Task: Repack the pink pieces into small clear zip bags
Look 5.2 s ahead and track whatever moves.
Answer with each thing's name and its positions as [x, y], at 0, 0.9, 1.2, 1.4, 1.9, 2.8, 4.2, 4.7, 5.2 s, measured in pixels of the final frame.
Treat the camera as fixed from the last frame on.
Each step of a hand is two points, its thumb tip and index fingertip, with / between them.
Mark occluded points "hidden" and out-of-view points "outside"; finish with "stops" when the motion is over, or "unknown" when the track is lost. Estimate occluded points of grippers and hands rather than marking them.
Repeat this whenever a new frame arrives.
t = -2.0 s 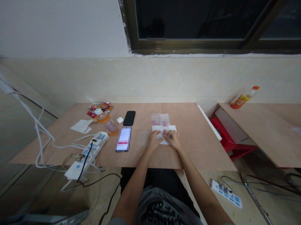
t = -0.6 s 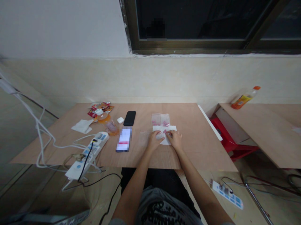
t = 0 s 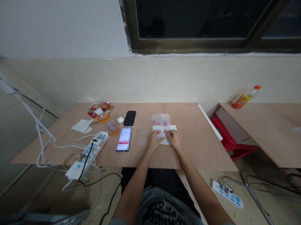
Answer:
small clear zip bag: [160, 136] [160, 136] [162, 136] [162, 138] [163, 140] [163, 140] [161, 139] [155, 116] [157, 118]
left hand: [164, 138]/[161, 132] [161, 138]/[161, 132] [164, 139]/[162, 131] [167, 141]/[162, 131] [159, 136]/[157, 133] [164, 139]/[160, 134] [158, 134]/[158, 134] [154, 110]/[153, 109] unknown
right hand: [166, 133]/[167, 133] [162, 138]/[163, 138] [165, 138]/[165, 139] [167, 139]/[166, 139] [168, 136]/[168, 135] [165, 138]/[164, 133] [168, 135]/[169, 130] [172, 135]/[170, 134] [172, 135]/[171, 135]

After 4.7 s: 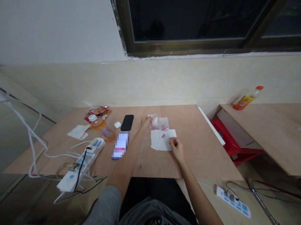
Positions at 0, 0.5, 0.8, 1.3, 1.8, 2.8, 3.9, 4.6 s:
small clear zip bag: [139, 147] [139, 147] [139, 147] [144, 141] [146, 141] [153, 138] stops
right hand: [170, 141]/[169, 140] [171, 140]/[169, 141] [171, 141]/[170, 141] [171, 141]/[169, 141] [170, 142]/[169, 141] [166, 136]/[165, 135] [165, 136]/[165, 136] [161, 139]/[160, 139]

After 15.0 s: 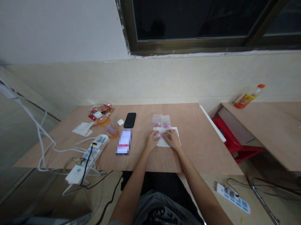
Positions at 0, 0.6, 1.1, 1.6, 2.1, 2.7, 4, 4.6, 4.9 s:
small clear zip bag: [158, 134] [155, 135] [159, 136] [163, 143] [163, 144] [163, 145] [165, 145] [166, 120] [166, 122]
left hand: [159, 138]/[159, 132] [157, 138]/[154, 132] [161, 139]/[156, 131] [159, 138]/[159, 138] [159, 139]/[159, 141] [163, 140]/[163, 141] [162, 138]/[164, 139] [155, 137]/[155, 140] [155, 138]/[156, 141]
right hand: [164, 135]/[163, 135] [166, 133]/[164, 133] [165, 138]/[163, 137] [168, 138]/[165, 141] [168, 139]/[167, 141] [167, 140]/[166, 143] [170, 138]/[169, 140] [169, 112]/[170, 115] [173, 118]/[176, 116]

